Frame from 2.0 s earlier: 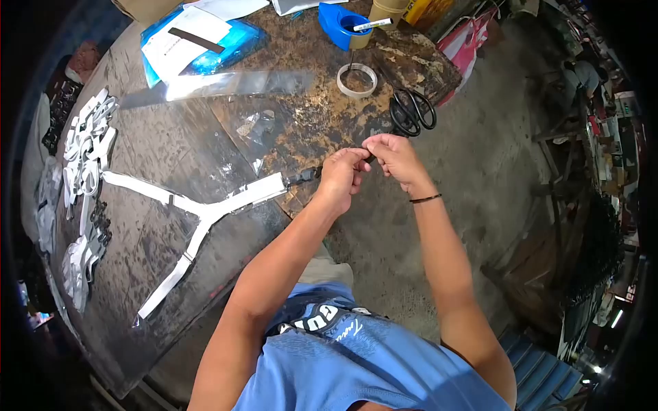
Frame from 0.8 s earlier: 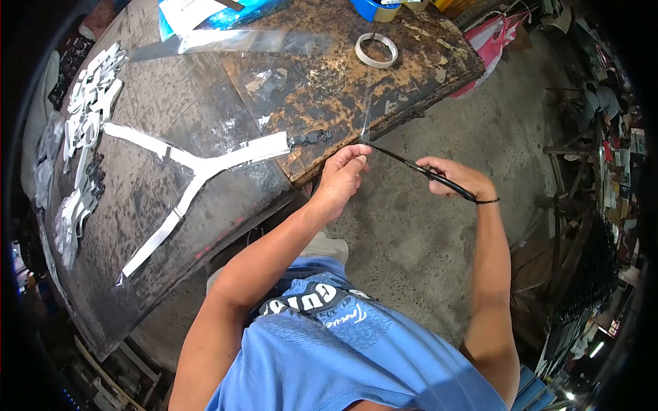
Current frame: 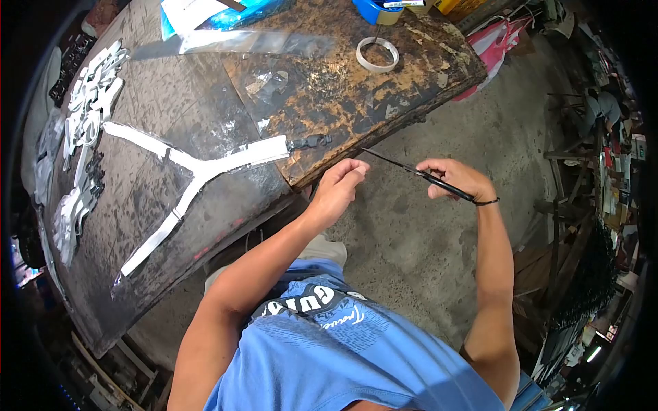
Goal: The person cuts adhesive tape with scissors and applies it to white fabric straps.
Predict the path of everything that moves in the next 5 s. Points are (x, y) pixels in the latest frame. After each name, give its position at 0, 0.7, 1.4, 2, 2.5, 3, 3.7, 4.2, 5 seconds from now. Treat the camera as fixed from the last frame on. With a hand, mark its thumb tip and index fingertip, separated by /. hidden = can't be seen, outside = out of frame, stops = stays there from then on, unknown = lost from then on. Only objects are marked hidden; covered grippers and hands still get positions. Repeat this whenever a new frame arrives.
black scissors: (424, 176) (436, 181) (417, 179) (410, 172) (450, 121) (439, 82) stops
strip of clear adhesive tape: hidden hidden (356, 147) (355, 147) (350, 160) (295, 176) (193, 237) (158, 253) hidden
left hand: (360, 171)/(367, 170) (360, 138)/(362, 94) (359, 153)/(326, 130) (358, 154)/(319, 127) (346, 171)/(306, 131) (291, 177)/(249, 140) (173, 248)/(173, 197) (151, 265)/(161, 209) (157, 269)/(131, 253)
right hand: (425, 197)/(419, 174) (441, 201)/(427, 180) (427, 191)/(406, 180) (413, 185)/(401, 173) (437, 129)/(441, 112) (379, 83)/(378, 80) (199, 234)/(162, 228) (167, 254)/(139, 259) (181, 241)/(161, 210)

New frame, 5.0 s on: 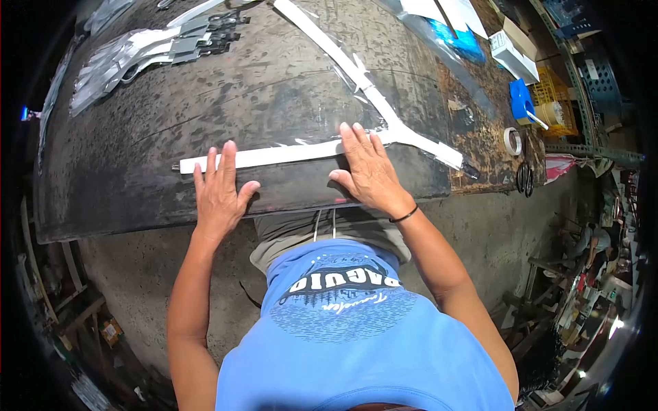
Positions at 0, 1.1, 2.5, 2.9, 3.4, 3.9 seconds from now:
white Y-shaped suspender strap in clear plastic: (397, 134) (397, 134) (372, 137) (373, 136) (386, 134) (384, 133)
left hand: (256, 185)/(229, 145) (218, 206)/(190, 168) (144, 177)/(123, 188) (170, 176)/(137, 168) (238, 201)/(190, 159) (248, 212)/(199, 156)
right hand: (334, 174)/(343, 130) (258, 206)/(255, 156) (207, 209)/(188, 169) (203, 216)/(190, 148) (254, 168)/(255, 110) (247, 184)/(213, 154)

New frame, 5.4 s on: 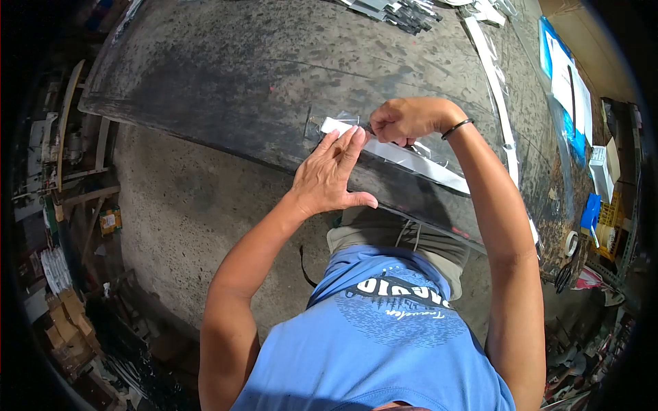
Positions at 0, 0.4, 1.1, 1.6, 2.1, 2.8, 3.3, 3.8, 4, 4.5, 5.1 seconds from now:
white Y-shaped suspender strap in clear plastic: (512, 185) (513, 188) (513, 198) (512, 195) (513, 198) (513, 198) (513, 198) (513, 198) (509, 182) (512, 157) (508, 160)
right hand: (384, 139)/(388, 139) (382, 138)/(388, 137) (378, 135)/(386, 123) (399, 126)/(401, 96) (362, 189)/(373, 135) (431, 151)/(421, 149) (531, 207)/(540, 197) (530, 95)/(544, 83) (493, 36)/(516, 26) (489, 28)/(505, 19) (484, 23)/(500, 20)

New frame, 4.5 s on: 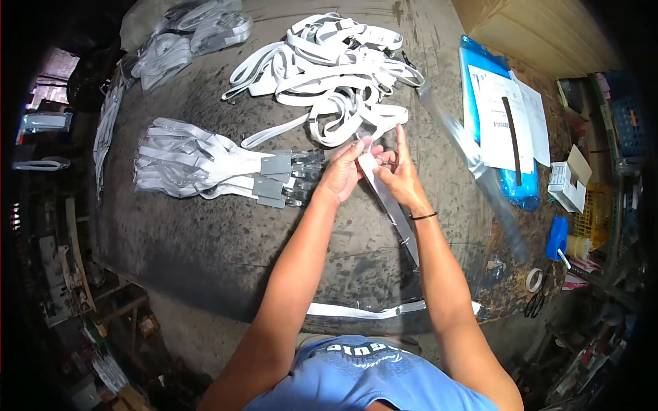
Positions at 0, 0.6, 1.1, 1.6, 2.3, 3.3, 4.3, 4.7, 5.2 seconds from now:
white Y-shaped suspender strap in clear plastic: (419, 283) (416, 284) (409, 302) (408, 300) (420, 296) (433, 294) (432, 291) (431, 290) (437, 288)
left hand: (359, 139)/(371, 139) (359, 141)/(363, 138) (352, 144)/(352, 135) (345, 130)/(349, 121) (375, 181)/(385, 162) (378, 226)/(385, 174) unknown
right hand: (378, 168)/(401, 127) (371, 168)/(396, 131) (370, 163)/(394, 131) (365, 164)/(389, 132) (410, 183)/(440, 160) (393, 194)/(396, 197) (388, 191)/(394, 191) (388, 191)/(400, 188) (454, 231)/(460, 230)

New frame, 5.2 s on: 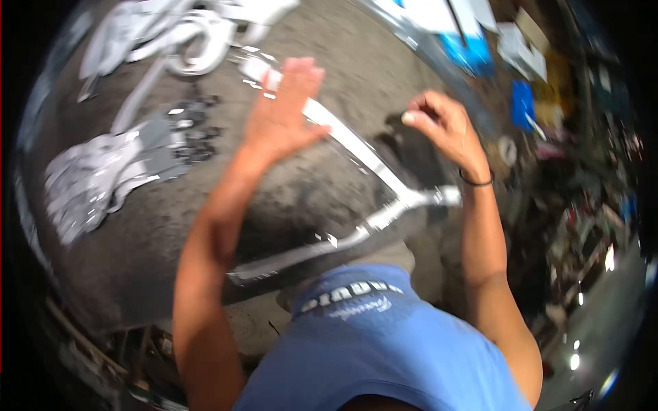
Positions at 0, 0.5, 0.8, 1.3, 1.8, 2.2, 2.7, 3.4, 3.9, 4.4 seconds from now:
white Y-shaped suspender strap in clear plastic: (409, 198) (428, 208) (420, 213) (457, 298) (553, 345) (580, 339) (559, 379) (557, 333) (431, 243) (393, 235)
left hand: (328, 130)/(318, 70) (312, 113)/(338, 90) (302, 129)/(306, 117) (327, 289)/(327, 284) (422, 296)/(439, 280) (489, 307)/(520, 299) (491, 329)/(504, 311) (424, 339)/(433, 328) (276, 297)/(275, 275) (326, 277)/(328, 272)
right hand: (408, 118)/(415, 114) (476, 199)/(478, 191) (455, 203)/(460, 189) (532, 235)/(537, 239) (596, 359)/(590, 368) unknown

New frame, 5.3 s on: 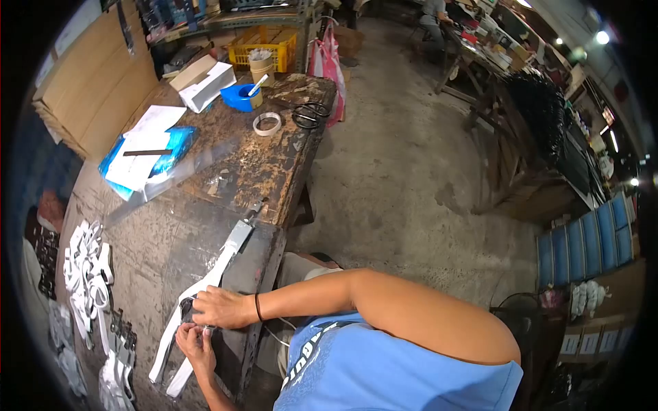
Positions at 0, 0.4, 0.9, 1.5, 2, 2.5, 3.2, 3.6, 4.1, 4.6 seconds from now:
left hand: (206, 333)/(200, 335) (208, 329)/(203, 332) (199, 326)/(188, 322) (206, 337)/(196, 334) (178, 404)/(167, 399) (205, 345)/(196, 339) (169, 339)/(157, 332) unknown
right hand: (208, 321)/(209, 318) (212, 322)/(205, 320) (218, 326)/(216, 323) (209, 331)/(196, 328) (181, 405)/(177, 400) (227, 323)/(210, 319) (211, 294)/(191, 268) (240, 195)/(222, 187) unknown

